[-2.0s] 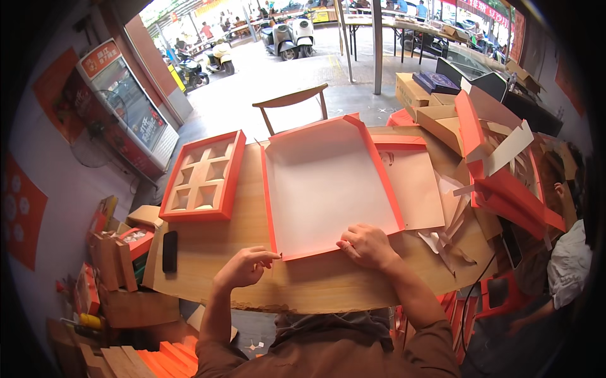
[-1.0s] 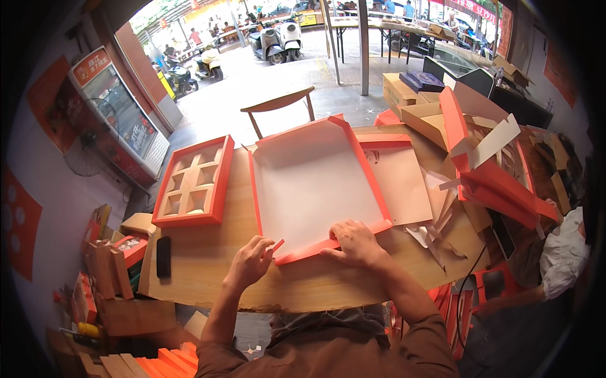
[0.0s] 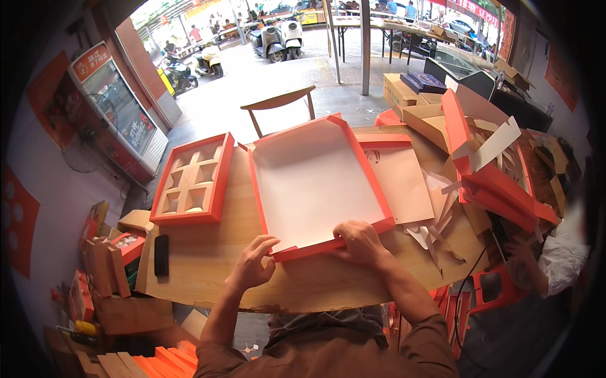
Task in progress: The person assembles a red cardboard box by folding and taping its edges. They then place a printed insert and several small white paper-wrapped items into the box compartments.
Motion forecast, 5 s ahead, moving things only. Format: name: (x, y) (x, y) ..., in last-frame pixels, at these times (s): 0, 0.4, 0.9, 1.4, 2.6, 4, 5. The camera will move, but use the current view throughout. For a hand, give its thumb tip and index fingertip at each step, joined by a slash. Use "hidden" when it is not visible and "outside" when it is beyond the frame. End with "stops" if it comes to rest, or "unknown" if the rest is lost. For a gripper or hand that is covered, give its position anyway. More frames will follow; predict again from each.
left hand: (271, 257)/(278, 241) (276, 255)/(287, 245) (283, 255)/(289, 246) (287, 257)/(288, 252) (274, 254)/(285, 251) (281, 262)/(286, 256) (273, 254)/(269, 255)
right hand: (333, 249)/(340, 235) (332, 250)/(339, 236) (334, 249)/(338, 238) (331, 252)/(335, 240) (332, 251)/(335, 237) (333, 244)/(340, 237) (373, 228)/(371, 210)

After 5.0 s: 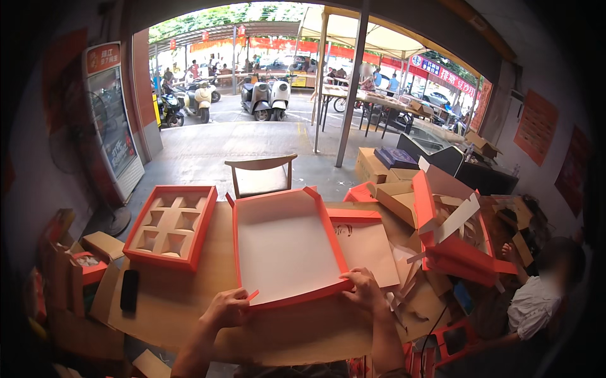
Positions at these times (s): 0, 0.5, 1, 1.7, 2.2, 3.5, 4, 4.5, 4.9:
left hand: (247, 310)/(244, 310) (256, 310)/(245, 306) (260, 312)/(247, 309) (264, 308)/(264, 301) (266, 311)/(263, 310) (258, 303)/(262, 295) (254, 309)/(260, 287) (258, 309)/(270, 304) (258, 310)/(267, 303)
right hand: (342, 293)/(342, 277) (335, 295)/(342, 278) (334, 295)/(345, 280) (310, 305)/(306, 298) (309, 306)/(307, 300) (309, 307)/(308, 301) (312, 305)/(310, 304) stops

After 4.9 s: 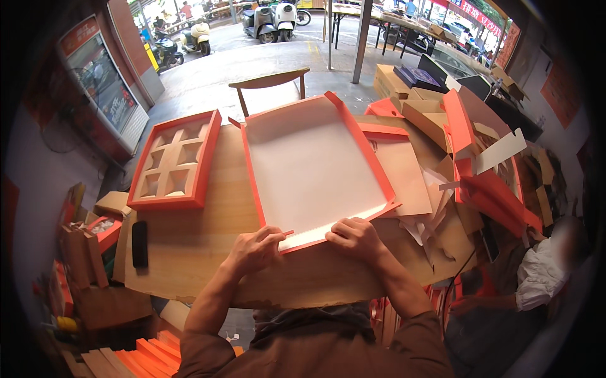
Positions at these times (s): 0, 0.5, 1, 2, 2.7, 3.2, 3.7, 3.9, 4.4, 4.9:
red cardboard box lid with white interior: (312, 171) (314, 170) (316, 170) (308, 192) (308, 193) (304, 190) (298, 191) (298, 189) (304, 190) (305, 193)
left hand: (274, 243)/(283, 235) (270, 245)/(277, 232) (272, 236)/(277, 228) (287, 237)/(285, 234) (289, 240)/(285, 239) (291, 242)/(284, 242) (201, 203)/(188, 195) (230, 213)/(226, 204) (236, 216)/(235, 206) (236, 214)/(236, 201)
right hand: (336, 236)/(334, 235) (337, 234)/(336, 237) (358, 220)/(359, 222) (407, 228)/(407, 230) (351, 288)/(359, 269) (341, 268)/(340, 257) (346, 266)/(342, 255) (348, 265)/(342, 254) (349, 261)/(344, 255) (344, 268)/(339, 265)

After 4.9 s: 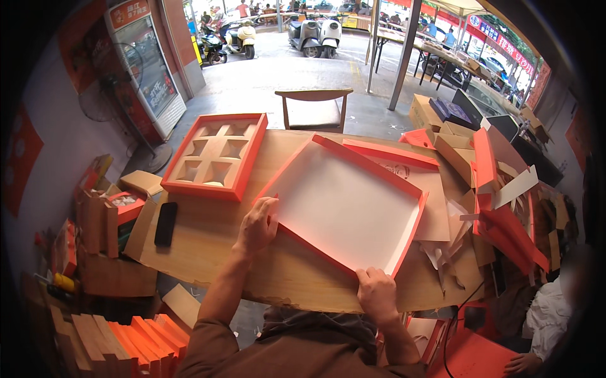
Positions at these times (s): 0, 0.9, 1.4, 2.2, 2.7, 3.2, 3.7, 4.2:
red cardboard box lid with white interior: (342, 205) (328, 201) (330, 199) (328, 199) (329, 199) (324, 189) (323, 188) (327, 193)
left hand: (273, 213)/(276, 201) (313, 268)/(305, 257) (315, 270)/(317, 259) (324, 277)/(332, 272) (322, 280)/(319, 276) (307, 267)/(301, 266) (286, 261)/(272, 255) (288, 257)/(274, 254)
right hand: (364, 281)/(361, 277) (359, 270)/(359, 263) (361, 258)/(362, 262) (359, 258)/(359, 259) (358, 256)/(357, 256) (371, 236)/(387, 216) (380, 232)/(386, 224) (374, 243)/(382, 234)

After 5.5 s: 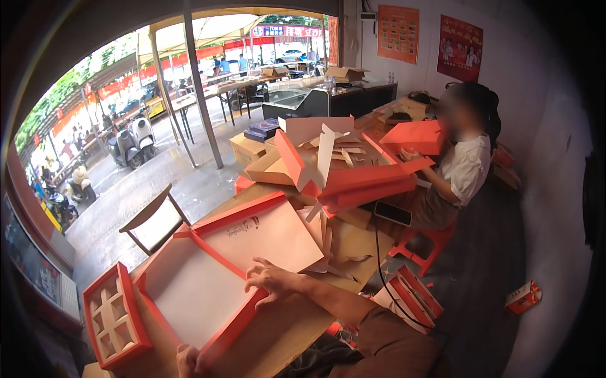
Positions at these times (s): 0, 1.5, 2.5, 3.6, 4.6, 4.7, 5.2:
left hand: (211, 364)/(199, 350) (212, 355)/(204, 355) (213, 353)/(215, 350) (218, 354)/(214, 352) (222, 354)/(218, 359) (226, 352)/(220, 357) (232, 352)/(224, 357)
right hand: (259, 307)/(253, 293) (261, 312)/(259, 303) (267, 318)/(267, 306) (261, 314)/(262, 305) (253, 324)/(256, 318) stops

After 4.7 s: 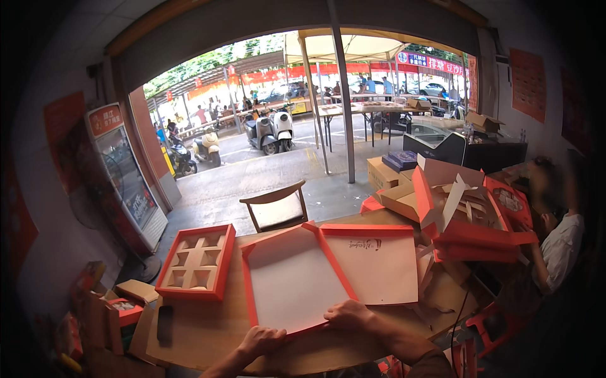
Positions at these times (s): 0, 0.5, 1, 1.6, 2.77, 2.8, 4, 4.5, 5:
red cardboard box lid with white interior: (294, 282) (294, 282) (295, 285) (290, 287) (320, 322) (317, 324) (322, 344) stops
left hand: (283, 336)/(275, 338) (290, 339)/(279, 339) (294, 345)/(282, 346) (290, 345)/(281, 348) outside outside outside outside (266, 298)/(265, 296)
right hand: (324, 325)/(333, 320) (326, 323)/(329, 321) (330, 329)/(344, 318) (346, 320)/(348, 318) outside/(336, 374) (349, 375)/(340, 369) (358, 280)/(355, 263) (360, 283)/(352, 275) (360, 282)/(351, 274)

